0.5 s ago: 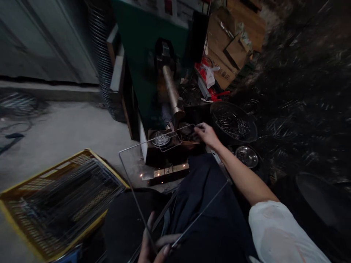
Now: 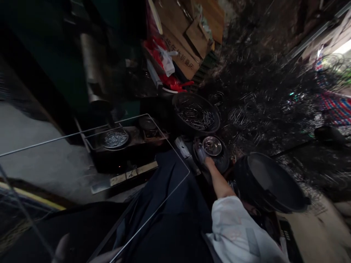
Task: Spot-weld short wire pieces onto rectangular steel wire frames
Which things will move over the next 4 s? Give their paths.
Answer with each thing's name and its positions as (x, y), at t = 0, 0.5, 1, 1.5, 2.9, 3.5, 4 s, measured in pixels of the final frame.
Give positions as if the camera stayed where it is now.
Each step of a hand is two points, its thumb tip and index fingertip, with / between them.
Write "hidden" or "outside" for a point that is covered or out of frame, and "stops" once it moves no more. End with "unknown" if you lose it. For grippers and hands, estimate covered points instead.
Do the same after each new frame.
rectangular steel wire frame: (126, 181) (132, 172) (124, 173) (128, 170) (98, 135) (75, 100) (75, 105)
U-shaped wire piece: hidden (123, 132) (117, 133) (104, 131) (80, 95) (52, 57) (41, 58)
short straight steel rod: hidden hidden (167, 170) (143, 177) (115, 136) (91, 101) (86, 101)
right hand: (203, 162)/(205, 159) (208, 164)/(208, 162) (190, 189)/(181, 176) (161, 201)/(141, 183) (135, 164)/(124, 143) (123, 130)/(119, 116) (123, 128)/(121, 114)

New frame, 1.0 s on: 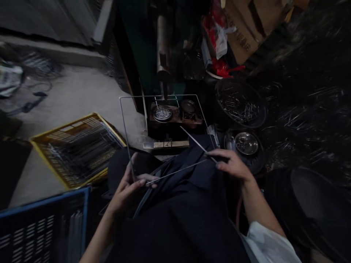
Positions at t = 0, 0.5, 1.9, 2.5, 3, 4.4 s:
rectangular steel wire frame: (166, 134) (168, 135) (155, 102) (146, 72) (146, 77) (151, 77)
U-shaped wire piece: (167, 102) (159, 99) (150, 68) (140, 37) (134, 39) (142, 48)
short straight steel rod: (197, 144) (177, 144) (165, 106) (155, 75) (152, 74) (156, 77)
left hand: (148, 181)/(136, 158) (144, 176)/(135, 156) (137, 136)/(128, 118) (129, 104)/(123, 88) (129, 105)/(117, 90) (131, 103)/(123, 91)
right hand: (214, 167)/(208, 155) (186, 168)/(175, 148) (174, 133)/(170, 113) (171, 103)/(170, 91) (170, 101)/(171, 90) (190, 91)/(190, 94)

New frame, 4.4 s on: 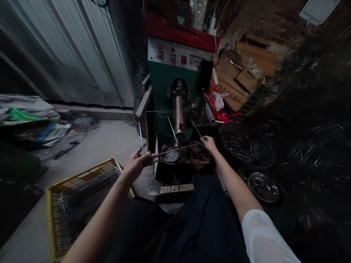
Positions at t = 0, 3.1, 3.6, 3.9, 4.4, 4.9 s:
rectangular steel wire frame: (169, 131) hidden hidden hidden (177, 167) (162, 171)
small metal pin: hidden hidden hidden (266, 184) (192, 156) (181, 155)
right hand: (199, 137)/(199, 139) (265, 182)/(264, 183) unknown

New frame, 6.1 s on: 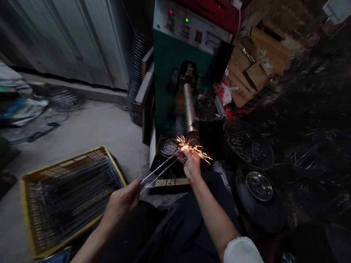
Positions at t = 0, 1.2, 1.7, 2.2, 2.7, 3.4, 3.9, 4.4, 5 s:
rectangular steel wire frame: (163, 168) hidden hidden hidden hidden (186, 152) (188, 148) (187, 147) (193, 143)
small metal pin: hidden hidden hidden hidden (236, 170) (185, 154) (186, 149) (186, 147) hidden
right hand: (184, 148)/(185, 150) (205, 153)/(203, 154) (253, 183)/(254, 183) (261, 184)/(261, 183) (236, 168)/(234, 168) (184, 154)/(185, 157) (186, 149)/(187, 152) (186, 148)/(186, 152) (192, 145)/(190, 150)

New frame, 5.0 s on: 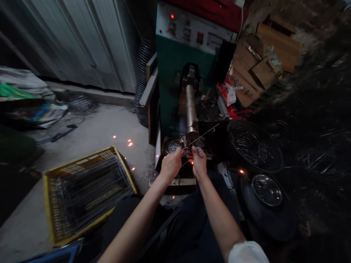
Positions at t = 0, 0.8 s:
rectangular steel wire frame: (195, 145) (54, 191)
left hand: (179, 154)/(181, 155) (25, 230)/(35, 230)
right hand: (193, 147)/(191, 152) (199, 196)/(198, 192)

